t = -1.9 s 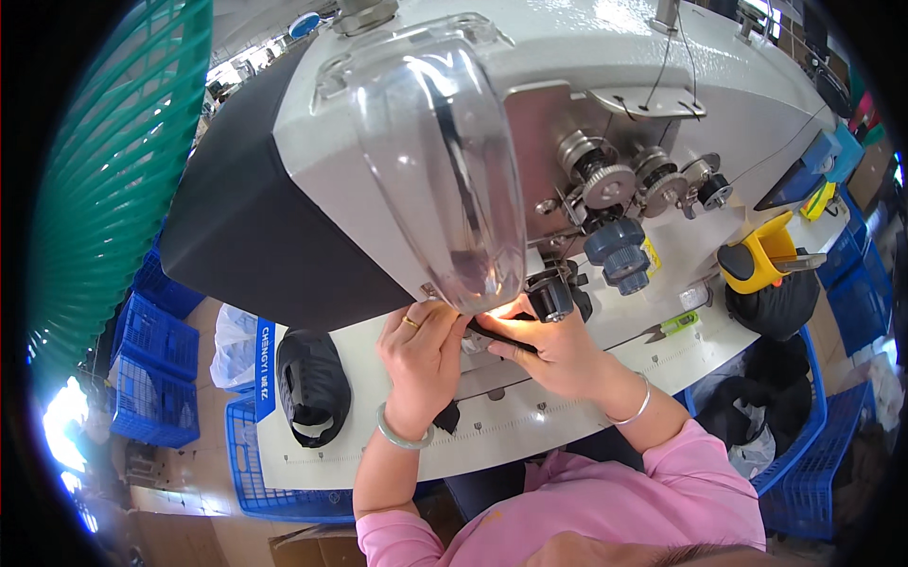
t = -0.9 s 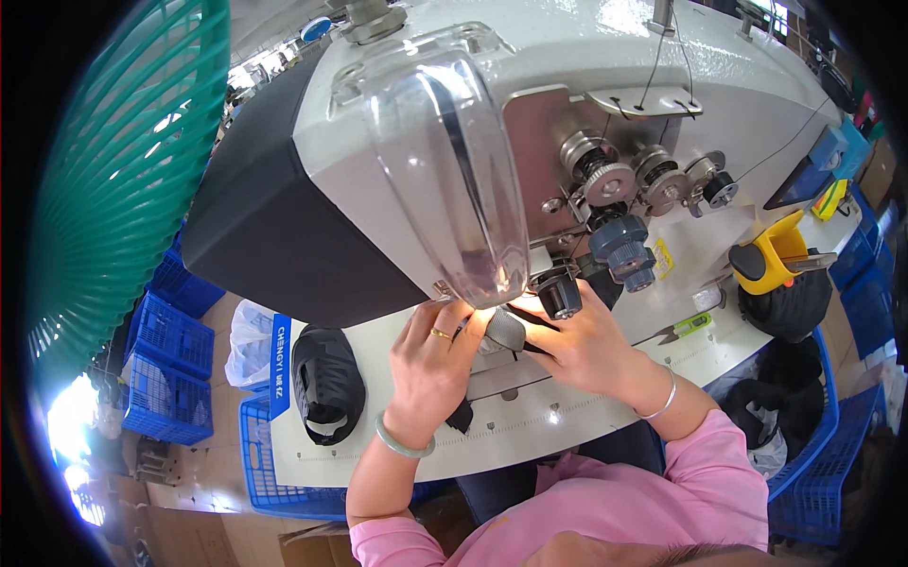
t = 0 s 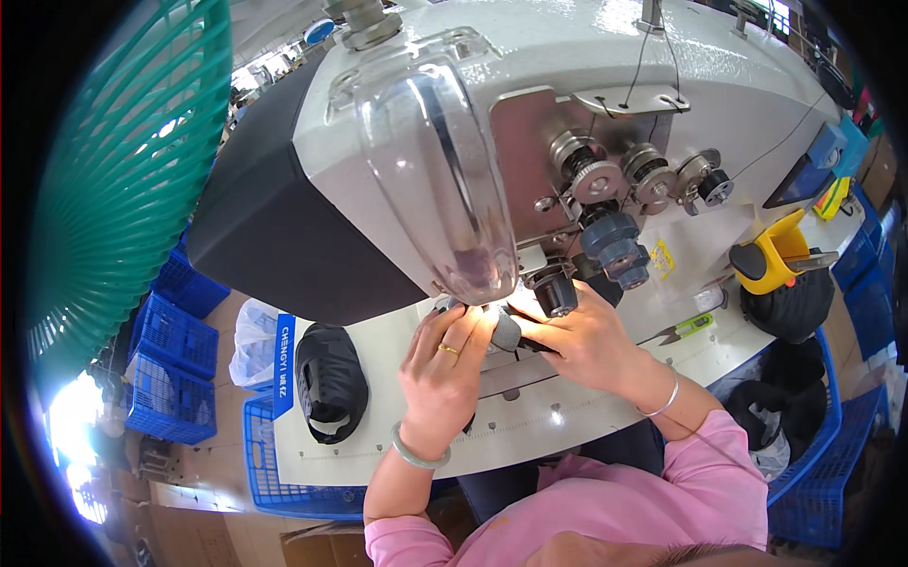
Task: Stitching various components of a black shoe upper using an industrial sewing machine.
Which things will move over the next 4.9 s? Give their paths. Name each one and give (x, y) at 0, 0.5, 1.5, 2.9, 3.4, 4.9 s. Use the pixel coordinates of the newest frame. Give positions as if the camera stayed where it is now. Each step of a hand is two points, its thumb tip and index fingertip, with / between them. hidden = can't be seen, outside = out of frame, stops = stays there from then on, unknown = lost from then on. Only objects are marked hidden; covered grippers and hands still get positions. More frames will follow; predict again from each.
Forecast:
left hand: (473, 340)/(487, 320) (479, 346)/(488, 315) (480, 338)/(493, 314) (475, 334)/(488, 314) (472, 320)/(471, 306) (477, 313)/(472, 302)
right hand: (546, 343)/(514, 325) (527, 350)/(516, 325) (532, 332)/(528, 292) (526, 327)/(525, 300) (521, 330)/(518, 302) (519, 313)/(539, 310)

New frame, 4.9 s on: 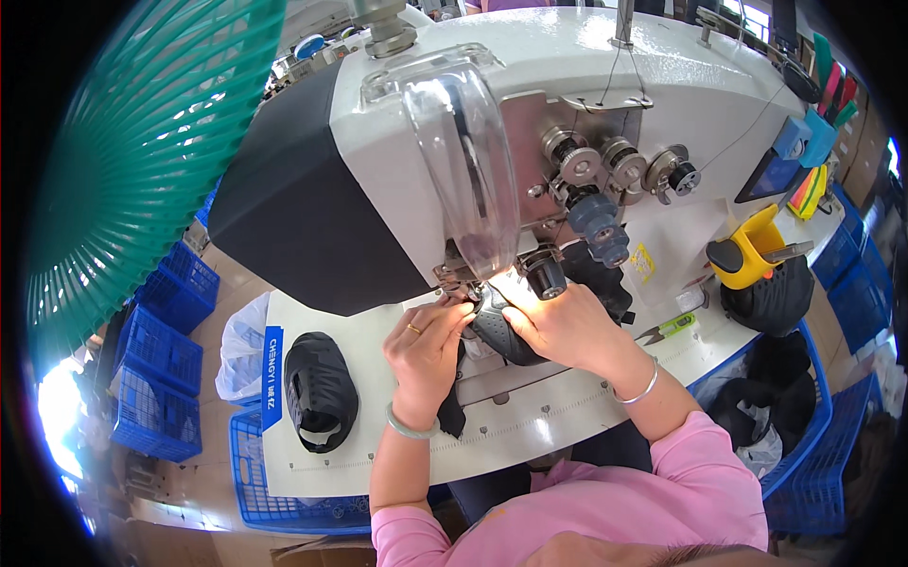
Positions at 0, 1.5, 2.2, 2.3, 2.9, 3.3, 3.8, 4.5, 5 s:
black shoe upper: (516, 323) (531, 295) (543, 290) (543, 290) (543, 290) (512, 309) (498, 303) (482, 291) (465, 296)
left hand: (467, 317)/(462, 306) (458, 321)/(458, 314) (409, 300)/(411, 306) (410, 301)/(412, 307) (408, 294)/(415, 288) (429, 278)/(439, 268) (444, 292)/(459, 279) (445, 293)/(448, 277) (433, 285)/(434, 257)
right hand: (507, 316)/(526, 313) (577, 303)/(571, 278) (854, 354)/(867, 338) (856, 350)/(868, 334) (759, 357)/(758, 365) (531, 345)/(524, 305) (526, 319)/(512, 296) (518, 307)/(510, 290) (518, 292)/(511, 280)

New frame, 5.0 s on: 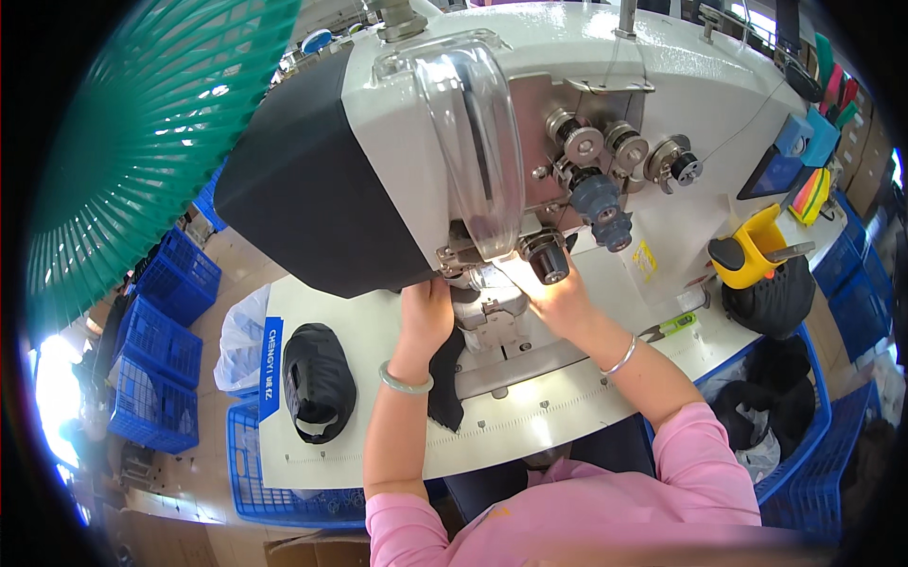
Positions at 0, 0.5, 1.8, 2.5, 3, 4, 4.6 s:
black shoe upper: (468, 288) (436, 277) (554, 546) (551, 504) (552, 508) (570, 531) (560, 523)
left hand: (436, 276)/(438, 248) (426, 255)/(423, 235) (543, 507)/(538, 494) (545, 466)/(539, 460) (544, 462)/(521, 462) (544, 480)/(559, 492) (518, 484)/(555, 468)
right hand: (522, 286)/(514, 273) (517, 263)/(513, 243) (853, 384)/(864, 378) (533, 462)/(537, 442) (530, 468)/(536, 453) (571, 470)/(551, 488) (555, 462)/(544, 471)

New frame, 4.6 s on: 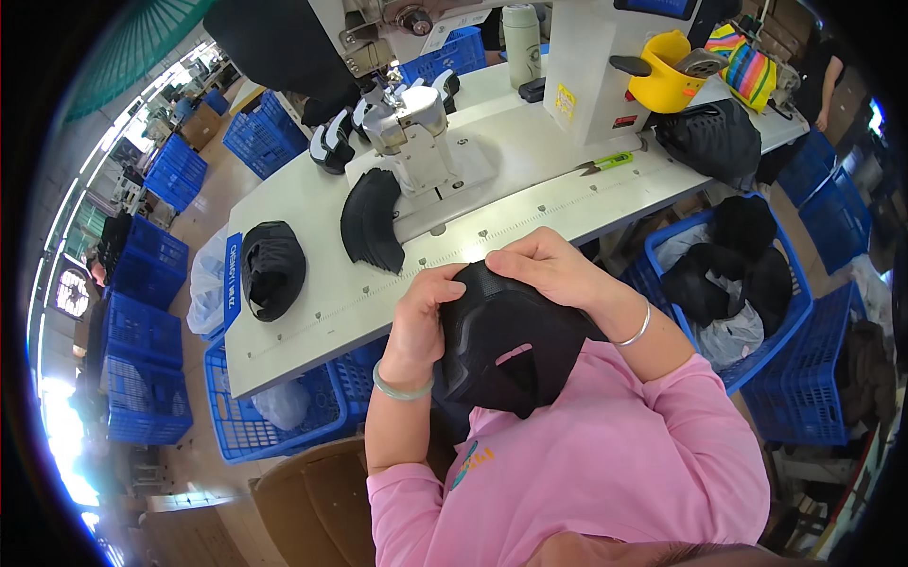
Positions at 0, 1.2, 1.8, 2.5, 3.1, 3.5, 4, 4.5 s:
black shoe upper: (511, 340) (507, 331) (478, 299) (268, 281) (262, 273) (276, 241) (268, 229) (268, 229)
black shoe upper: (714, 140) (714, 140) (714, 140) (714, 140) (714, 140) (726, 142) (727, 145) (726, 156)
left hand: (450, 285)/(491, 272) (483, 296)/(490, 283) (425, 294)/(422, 270) (225, 272)/(228, 270) (228, 267)/(214, 270) (266, 215)/(248, 198) (354, 210)/(351, 185) (368, 223)/(364, 206)
right hand: (487, 259)/(483, 284) (480, 257)/(475, 281) (517, 272)/(485, 226) (508, 258)/(492, 252) (700, 158)/(718, 138) (695, 149)/(705, 136) (691, 157)/(717, 139) (733, 199)/(744, 188)

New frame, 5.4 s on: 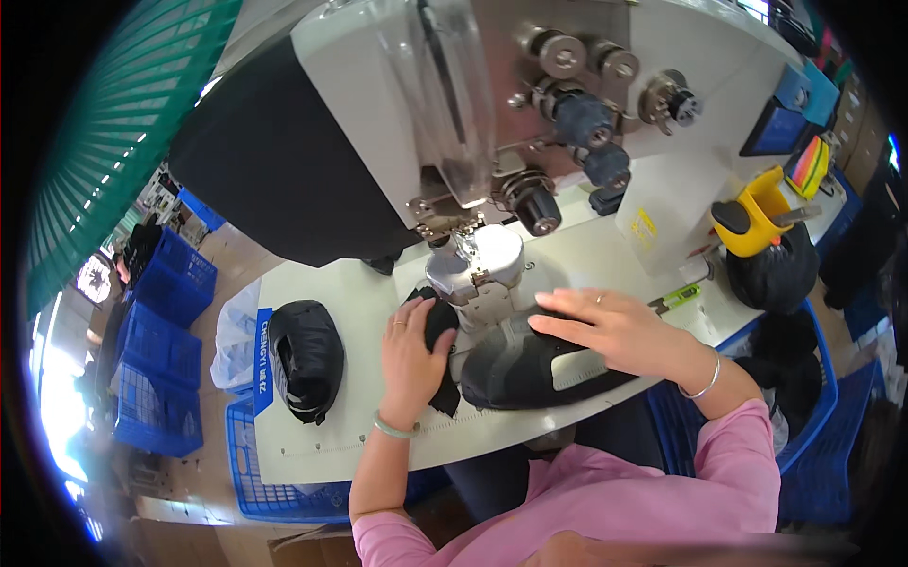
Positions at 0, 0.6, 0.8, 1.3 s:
black shoe upper: (539, 363) (507, 297) stops
left hand: (447, 332)/(430, 301) (449, 340)/(449, 293) (461, 330)/(462, 293) (461, 314)/(466, 283)
right hand: (583, 348)/(542, 329) (534, 301)/(506, 282) (533, 305)/(502, 282) (545, 293)/(505, 271)

